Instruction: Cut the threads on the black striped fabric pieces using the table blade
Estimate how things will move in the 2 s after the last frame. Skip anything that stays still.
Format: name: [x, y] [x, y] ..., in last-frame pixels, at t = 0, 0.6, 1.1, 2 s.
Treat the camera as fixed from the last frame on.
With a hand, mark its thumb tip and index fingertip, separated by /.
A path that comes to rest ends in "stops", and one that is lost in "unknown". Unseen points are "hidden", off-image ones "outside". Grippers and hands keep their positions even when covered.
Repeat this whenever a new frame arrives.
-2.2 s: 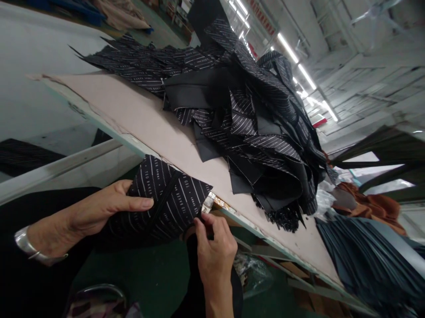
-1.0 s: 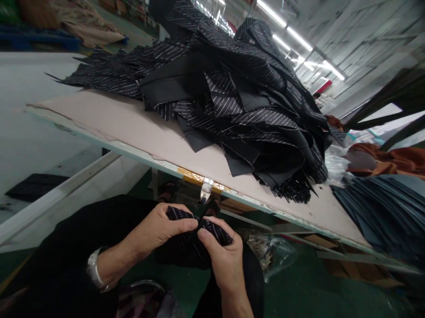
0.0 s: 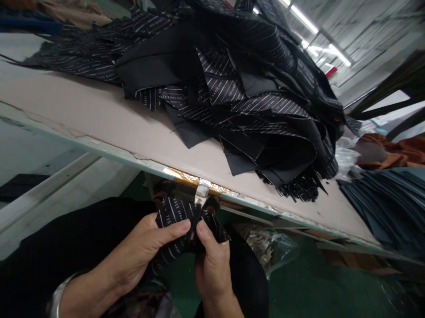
black striped fabric piece: [186, 225] [179, 225] [181, 222] [186, 216]
left hand: [196, 221]/[194, 224] [198, 213]/[190, 235] [197, 213]/[186, 234] [198, 209]/[192, 228]
right hand: [200, 223]/[192, 231] [204, 221]/[199, 245] [203, 217]/[199, 240] [203, 213]/[198, 231]

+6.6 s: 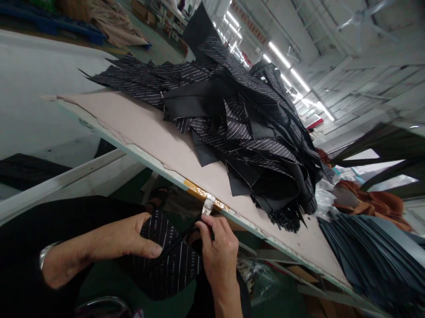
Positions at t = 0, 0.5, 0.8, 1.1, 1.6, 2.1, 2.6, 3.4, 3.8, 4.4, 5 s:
black striped fabric piece: [169, 254] [172, 255] [182, 259] [194, 255] [194, 236] [196, 230] [191, 232] [192, 230] [190, 230] [196, 225] [198, 224]
left hand: [162, 256]/[165, 255] [165, 256]/[167, 256] [181, 257]/[186, 252] [202, 249]/[194, 248] [204, 240]/[195, 237] [208, 220]/[199, 229] [205, 221]/[198, 233] [206, 220]/[202, 236] [207, 220]/[203, 235] [208, 219]/[203, 231] [208, 217]/[201, 228]
right hand: [203, 222]/[200, 220] [218, 221]/[215, 209] [202, 259]/[205, 236] [195, 254]/[196, 247] [202, 246]/[204, 242] [208, 233]/[203, 230] [209, 238]/[202, 238] [209, 230]/[198, 235] [206, 229]/[200, 231] [207, 225]/[201, 232] [208, 222]/[204, 233]

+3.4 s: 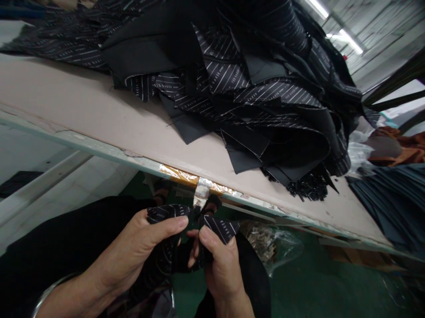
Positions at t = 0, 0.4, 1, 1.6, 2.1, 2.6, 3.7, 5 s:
black striped fabric piece: [176, 235] [176, 233] [184, 225] [188, 223] [187, 224] [185, 224] [184, 229] [196, 220]
left hand: [194, 219]/[193, 239] [196, 218]/[195, 236] [198, 215]/[195, 230] [199, 211]/[194, 226] [200, 212]/[194, 221] [199, 214]/[198, 216] [196, 221]/[192, 221] [190, 211]/[190, 210]
right hand: [201, 230]/[191, 236] [200, 226]/[194, 228] [199, 221]/[194, 230] [201, 217]/[199, 231] [200, 217]/[198, 221] [199, 218]/[198, 223] [199, 222]/[196, 222] [206, 216]/[204, 209]

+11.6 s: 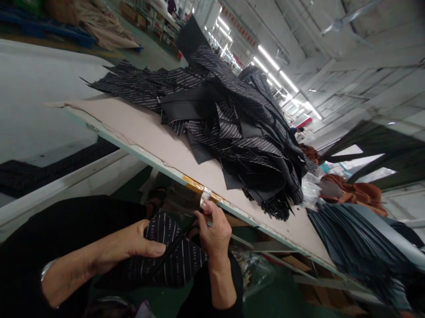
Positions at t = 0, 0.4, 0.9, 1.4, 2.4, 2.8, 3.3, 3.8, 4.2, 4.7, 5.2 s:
black striped fabric piece: [171, 252] [173, 247] [189, 244] [190, 242] [191, 222] [188, 216] [191, 215] [193, 214] [193, 212] stops
left hand: [164, 253]/[168, 253] [172, 245]/[178, 240] [193, 247]/[191, 243] [205, 226]/[195, 234] [202, 223]/[196, 223] [201, 210]/[190, 218] [206, 213]/[200, 225] [205, 213]/[202, 224] [204, 212]/[201, 222] [202, 212]/[197, 224] [201, 209]/[195, 222]
right hand: [201, 211]/[202, 202] [200, 209]/[205, 197] [196, 243]/[197, 235] [199, 234]/[198, 228] [204, 227]/[203, 221] [197, 235]/[197, 232] [206, 219]/[201, 236] [205, 218]/[201, 233] [205, 216]/[200, 230] [206, 213]/[201, 229] [205, 209]/[200, 221]

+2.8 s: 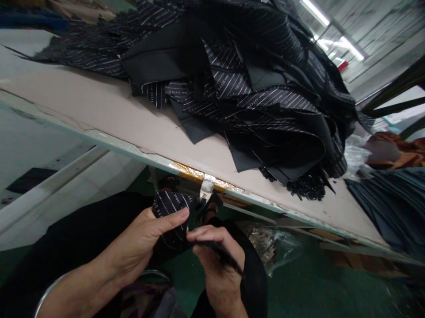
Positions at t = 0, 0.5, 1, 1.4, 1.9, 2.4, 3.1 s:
black striped fabric piece: [179, 221] [186, 218] [189, 214] [190, 212] [191, 212] [193, 208] [208, 208]
left hand: [196, 211]/[186, 220] [204, 215]/[199, 231] [204, 214]/[202, 228] [203, 212]/[201, 225] [202, 211]/[196, 228] [202, 205]/[195, 223] [207, 185]/[207, 190]
right hand: [194, 248]/[194, 244] [208, 219]/[204, 242] [208, 216]/[204, 238] [207, 215]/[203, 234] [208, 210]/[203, 233] [206, 205]/[201, 221] [212, 206]/[209, 203]

